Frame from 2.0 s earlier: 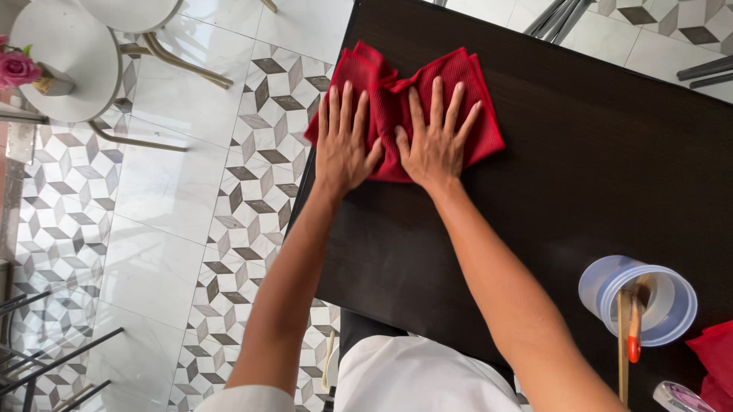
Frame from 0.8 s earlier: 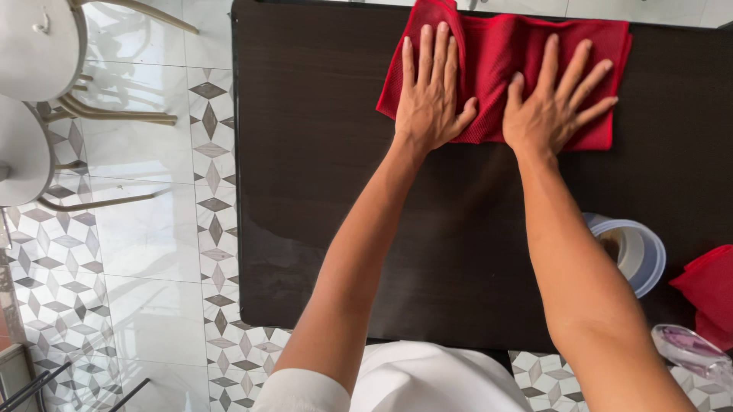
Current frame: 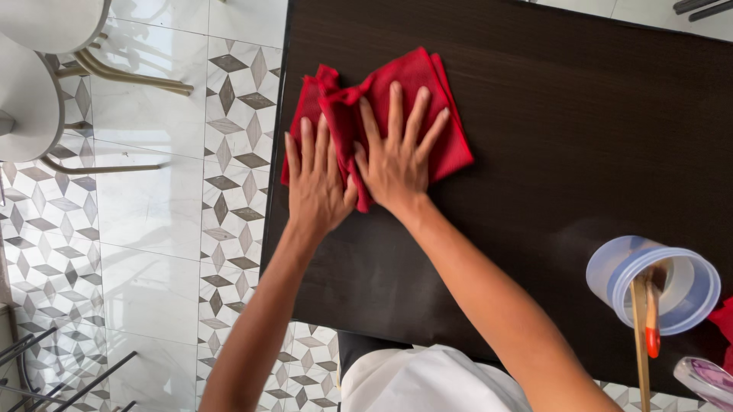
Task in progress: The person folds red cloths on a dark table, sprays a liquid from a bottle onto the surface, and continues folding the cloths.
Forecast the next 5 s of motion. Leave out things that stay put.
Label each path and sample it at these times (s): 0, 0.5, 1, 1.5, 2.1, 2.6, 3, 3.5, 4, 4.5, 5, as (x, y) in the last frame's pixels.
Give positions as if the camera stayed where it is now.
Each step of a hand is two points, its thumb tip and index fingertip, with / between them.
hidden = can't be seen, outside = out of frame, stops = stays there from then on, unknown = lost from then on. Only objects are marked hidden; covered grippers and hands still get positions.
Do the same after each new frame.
red ribbed cleaning cloth: (372, 126) (562, 59) (476, 173) (358, 105) (581, 94) (421, 174) (365, 62) (588, 65) (464, 181) (348, 72) (392, 150)
left hand: (357, 171)/(333, 124) (544, 85)/(545, 8) (451, 213)/(446, 160) (352, 158)/(319, 102) (556, 131)/(547, 55) (398, 219)/(385, 167) (361, 105)/(314, 46) (567, 94)/(556, 12) (433, 224)/(414, 166) (341, 63)/(297, 16) (382, 167)/(337, 128)
right hand: (356, 146)/(365, 99) (557, 49)/(596, 12) (457, 185)/(493, 144) (335, 131)/(333, 87) (566, 106)/(613, 68) (398, 192)/(415, 150) (350, 78)/(348, 41) (589, 71)/(637, 35) (446, 192)/(472, 154) (336, 97)/(343, 57) (376, 169)/(383, 130)

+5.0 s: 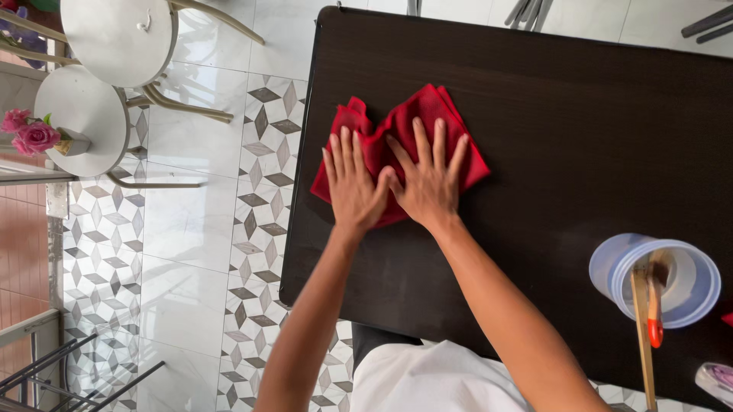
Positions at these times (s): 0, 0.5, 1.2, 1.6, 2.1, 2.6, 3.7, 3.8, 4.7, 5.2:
red ribbed cleaning cloth: (399, 154) (417, 120) (516, 127) (398, 169) (422, 72) (538, 114) (517, 68) (531, 88) (420, 69) (527, 122)
left hand: (390, 169)/(353, 135) (408, 114)/(368, 82) (509, 136)/(488, 88) (389, 176)/(352, 138) (430, 74)/(393, 28) (533, 121)/(525, 74) (522, 70)/(500, 11) (541, 92)/(525, 36) (422, 79)/(377, 32) (530, 130)/(523, 81)
right hand: (385, 170)/(391, 136) (407, 140)/(411, 105) (512, 140)/(549, 106) (396, 187)/(408, 151) (432, 101)/(442, 72) (534, 128)/(575, 97) (515, 89)/(538, 68) (531, 112)/(556, 90) (424, 99)/(433, 67) (519, 143)/(545, 116)

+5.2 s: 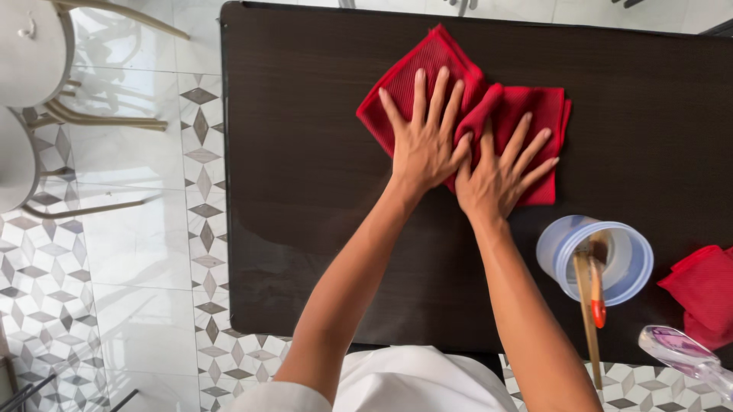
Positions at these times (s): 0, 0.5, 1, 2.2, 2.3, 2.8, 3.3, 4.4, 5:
red ribbed cleaning cloth: (467, 124) (308, 152) (451, 78) (493, 68) (498, 89) (334, 162) (415, 46) (323, 58) (471, 141)
left hand: (471, 132)/(458, 80) (304, 162)/(269, 125) (452, 87)/(424, 36) (497, 68)/(476, 21) (500, 109)/(481, 61) (327, 177)/(304, 145) (425, 43)/outside (300, 51)/(249, 12) (453, 147)/(414, 101)
right hand: (463, 145)/(486, 115) (308, 173)/(301, 139) (445, 98)/(473, 56) (484, 75)/(517, 35) (491, 105)/(523, 66) (325, 184)/(332, 147) (418, 60)/(444, 11) (326, 93)/(330, 45) (467, 160)/(501, 115)

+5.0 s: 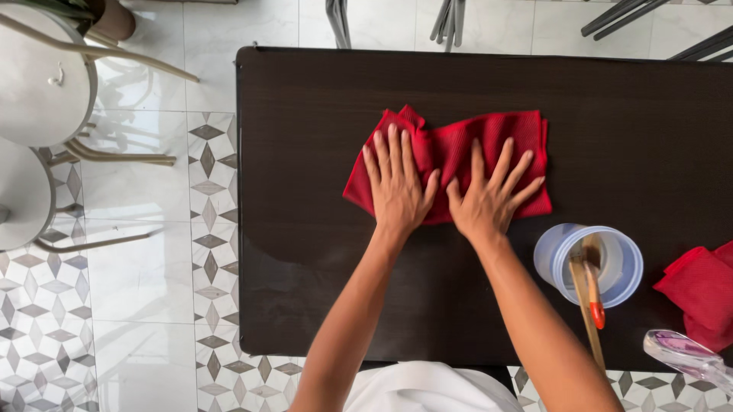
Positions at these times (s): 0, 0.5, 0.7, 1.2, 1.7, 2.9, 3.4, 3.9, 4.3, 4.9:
red ribbed cleaning cloth: (451, 166) (321, 169) (364, 114) (489, 102) (385, 204) (423, 161) (314, 147) (496, 90) (439, 171) (306, 133)
left hand: (437, 172)/(401, 134) (308, 186)/(267, 156) (354, 115)/(303, 87) (476, 103)/(450, 61) (369, 224)/(348, 182) (416, 172)/(393, 130) (308, 163)/(264, 132) (488, 94)/(471, 48) (428, 190)/(413, 148) (309, 151)/(268, 116)
right hand: (450, 183)/(476, 144) (321, 190)/(317, 151) (370, 132)/(375, 100) (486, 115)/(514, 77) (382, 224)/(393, 184) (429, 180)/(451, 142) (319, 169)/(312, 134) (499, 103)/(532, 61) (440, 187)/(464, 148) (315, 151)/(310, 120)

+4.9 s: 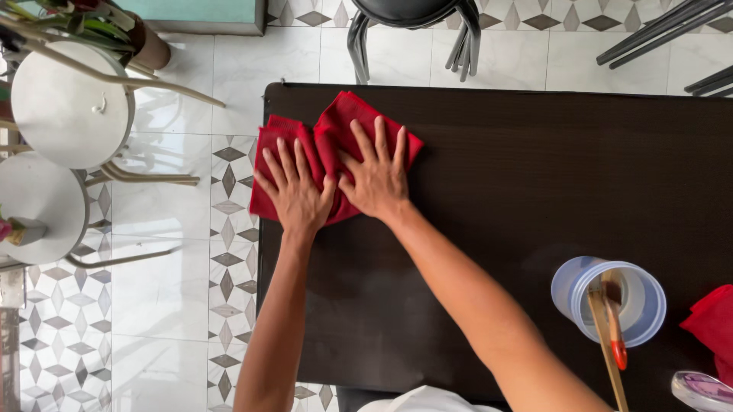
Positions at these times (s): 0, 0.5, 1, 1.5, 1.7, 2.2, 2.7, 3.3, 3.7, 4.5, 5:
red ribbed cleaning cloth: (330, 160) (520, 111) (478, 196) (404, 174) (374, 127) (334, 165) (437, 185) (429, 222) (343, 210) (507, 153) (410, 223)
left hand: (332, 176)/(294, 143) (508, 120)/(498, 75) (463, 217)/(459, 175) (389, 196)/(401, 153) (358, 147)/(368, 104) (325, 188)/(301, 153) (434, 205)/(413, 160) (420, 239)/(414, 202) (341, 231)/(317, 198) (495, 173)/(487, 128) (395, 248)/(388, 213)
right hand: (338, 177)/(334, 148) (515, 123)/(550, 81) (469, 210)/(502, 171) (396, 193)/(429, 153) (366, 144)/(396, 105) (333, 187)/(331, 152) (441, 205)/(447, 176) (428, 242)/(450, 213) (347, 227)/(349, 196) (502, 176)/(531, 146) (404, 239)/(418, 205)

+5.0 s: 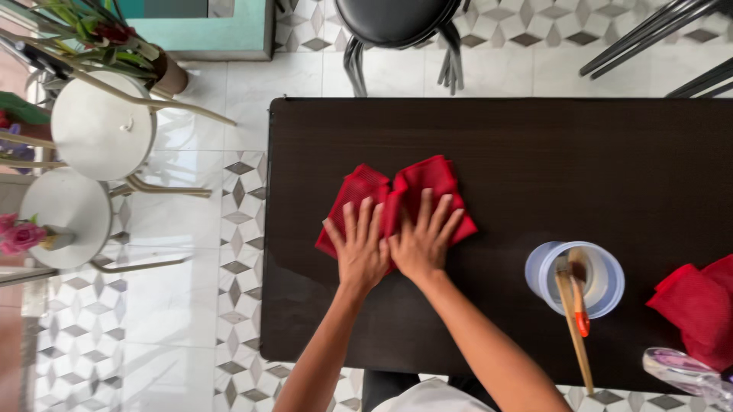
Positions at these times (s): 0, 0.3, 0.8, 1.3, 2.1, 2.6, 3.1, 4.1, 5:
red ribbed cleaning cloth: (396, 212) (364, 211) (353, 205) (387, 133) (331, 185) (445, 129) (455, 199) stops
left hand: (385, 238)/(377, 204) (356, 235)/(342, 206) (343, 230)/(323, 198) (386, 144)/(353, 112) (331, 212)/(312, 180) (447, 144)/(432, 107) (422, 245)/(410, 212) (318, 338)/(332, 320) (307, 339)/(297, 352)
right hand: (394, 231)/(405, 198) (362, 229)/(360, 195) (348, 226)/(346, 189) (399, 148)/(407, 121) (334, 206)/(331, 174) (460, 143)/(473, 112) (485, 261)/(499, 234) (618, 357)/(599, 341) (639, 398)/(658, 387)

